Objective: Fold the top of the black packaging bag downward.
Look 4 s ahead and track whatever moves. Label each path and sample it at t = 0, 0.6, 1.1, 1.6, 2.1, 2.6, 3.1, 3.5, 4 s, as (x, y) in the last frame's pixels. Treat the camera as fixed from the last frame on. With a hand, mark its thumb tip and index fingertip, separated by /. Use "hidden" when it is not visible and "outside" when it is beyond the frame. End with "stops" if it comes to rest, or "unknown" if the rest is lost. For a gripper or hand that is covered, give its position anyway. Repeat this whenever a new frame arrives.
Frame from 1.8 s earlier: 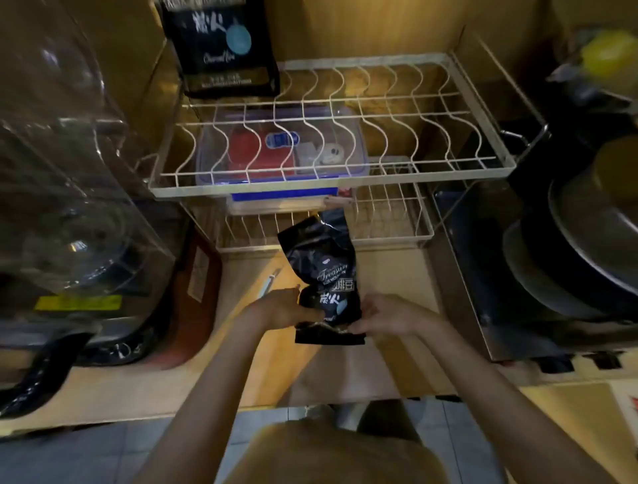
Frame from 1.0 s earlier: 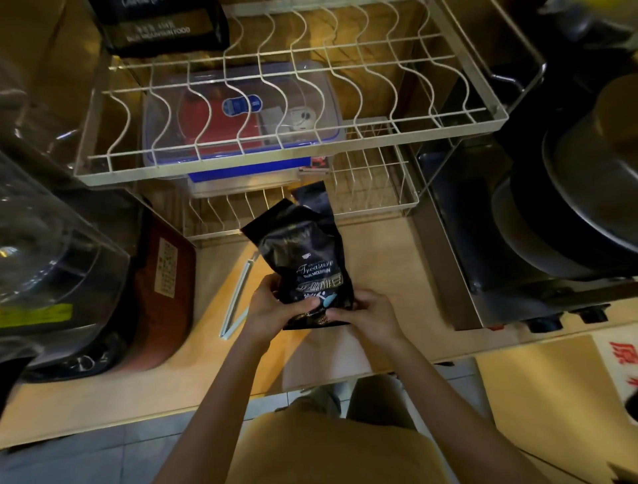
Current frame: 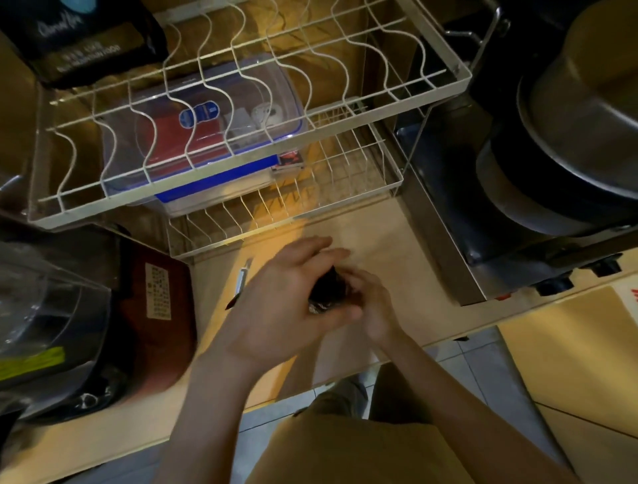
opened black coffee bag: (325, 289) (314, 292) (305, 294) (308, 291) (309, 300) (311, 289) (307, 289) (307, 283) (295, 276)
left hand: (366, 304)/(352, 241) (314, 294)/(317, 247) (295, 289)/(291, 268) (301, 271)/(303, 249) (294, 272)/(294, 255) (303, 260)/(305, 241) (295, 252)/(296, 236) (306, 239)/(314, 228) (237, 300)/(236, 293)
right hand: (349, 281)/(338, 276) (345, 286)/(329, 270) (331, 273)/(327, 268) (346, 300)/(342, 285) (350, 310)/(350, 307) (340, 309)/(339, 295) (343, 300)/(340, 297) (319, 308)/(338, 245) (307, 310)/(302, 254)

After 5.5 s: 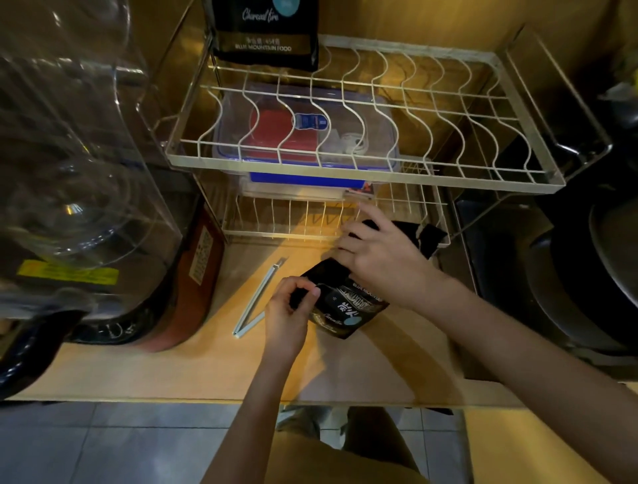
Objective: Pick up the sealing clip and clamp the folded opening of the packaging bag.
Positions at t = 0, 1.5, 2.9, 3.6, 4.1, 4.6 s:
opened black coffee bag: (347, 289) (356, 290) (363, 297) (369, 311) (362, 305) (369, 311)
left hand: (318, 290)/(318, 290) (304, 306)/(300, 305) (348, 335)/(338, 280) (356, 348)/(339, 290) (373, 327)/(344, 266) (374, 313)/(366, 292)
right hand: (354, 263)/(343, 258) (356, 255)/(367, 253) (367, 274)/(370, 275) (360, 272)/(358, 274) (366, 272)/(366, 272) (361, 269)/(360, 272)

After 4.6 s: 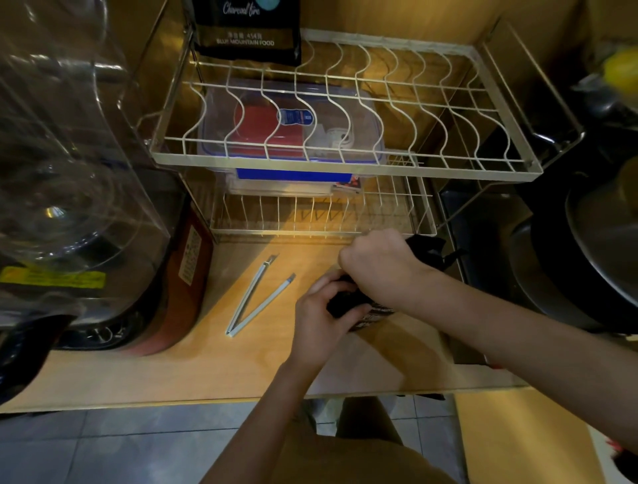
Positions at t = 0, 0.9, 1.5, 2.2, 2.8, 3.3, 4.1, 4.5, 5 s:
opened black coffee bag: (361, 302) (371, 285) (363, 288) (340, 283) (333, 286) (332, 276) (344, 276) (344, 289) (341, 300)
left hand: (366, 304)/(358, 284) (347, 286)/(346, 277) (348, 277)/(349, 262) (315, 260)/(320, 264) (322, 264)/(322, 258) (309, 251)/(321, 255) (333, 269)/(332, 242) (335, 268)/(332, 255) (320, 269)/(326, 271)
right hand: (351, 262)/(351, 265) (368, 249)/(360, 248) (348, 251)/(336, 244) (373, 272)/(367, 230) (351, 278)/(348, 270) (363, 267)/(350, 271) (378, 258)/(373, 244) (371, 278)/(372, 258) (368, 276)/(365, 265)

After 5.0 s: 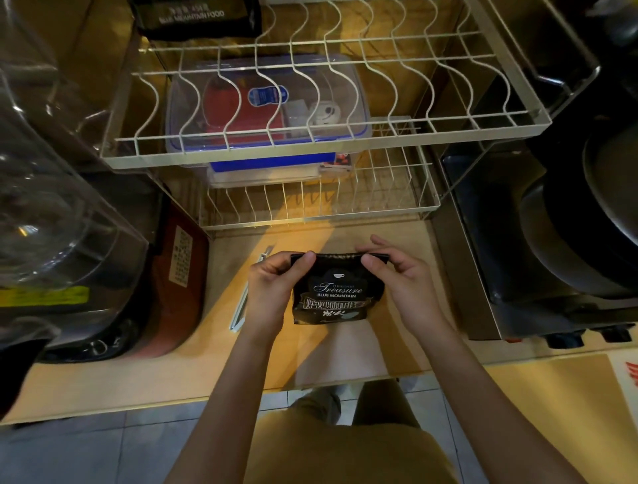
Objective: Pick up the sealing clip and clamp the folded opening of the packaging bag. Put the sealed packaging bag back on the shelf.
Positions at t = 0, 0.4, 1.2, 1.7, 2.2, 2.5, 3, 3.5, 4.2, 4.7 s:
opened black coffee bag: (336, 288) (337, 290) (333, 285) (336, 293) (336, 292) (336, 292) (336, 294) (337, 299) (349, 305) (347, 305)
light blue sealing clip: (242, 299) (254, 282) (264, 249) (323, 258) (319, 258) (319, 257) (330, 264) (341, 270) (363, 270) (366, 269)
left hand: (311, 259)/(317, 260) (266, 282)/(268, 279) (246, 290)/(251, 280) (298, 277)/(296, 248) (288, 275)/(300, 245) (289, 273)/(302, 241) (311, 274)/(316, 243) (311, 279)/(315, 251) (370, 271)/(377, 252) (370, 273)/(375, 258)
right hand: (363, 261)/(359, 249) (366, 256)/(360, 249) (362, 252)/(357, 249) (363, 263)/(356, 256) (363, 256)/(355, 249) (362, 250)/(356, 250) (362, 253)/(359, 254) (374, 281)/(369, 250) (374, 279)/(374, 249) (384, 277)/(379, 255)

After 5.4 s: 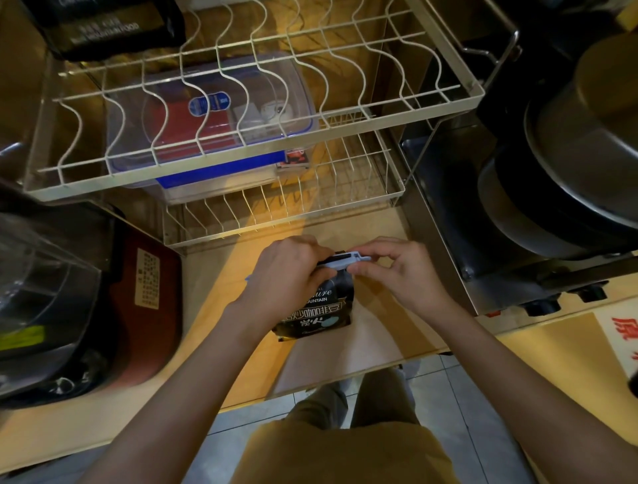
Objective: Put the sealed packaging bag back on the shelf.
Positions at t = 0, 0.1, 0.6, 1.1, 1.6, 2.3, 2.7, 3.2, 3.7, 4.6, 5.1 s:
opened black coffee bag: (319, 304) (319, 305) (322, 307) (309, 297) (309, 293) (295, 283) (293, 260) outside outside outside outside
light blue sealing clip: (321, 264) (321, 265) (322, 271) (307, 264) (305, 262) (294, 250) (289, 206) hidden hidden outside outside
left hand: (334, 262)/(337, 251) (334, 264)/(336, 253) (335, 274)/(340, 262) (323, 271)/(324, 259) (325, 268)/(324, 249) (285, 327)/(275, 280) (277, 314)/(262, 267) (188, 136)/(155, 27) outside (217, 53)/outside outside
right hand: (349, 268)/(346, 246) (349, 268)/(347, 247) (352, 274)/(350, 260) (338, 266)/(346, 268) (331, 307)/(328, 259) (322, 319)/(321, 273) (329, 303)/(319, 247) (314, 117)/(282, 2) outside outside outside

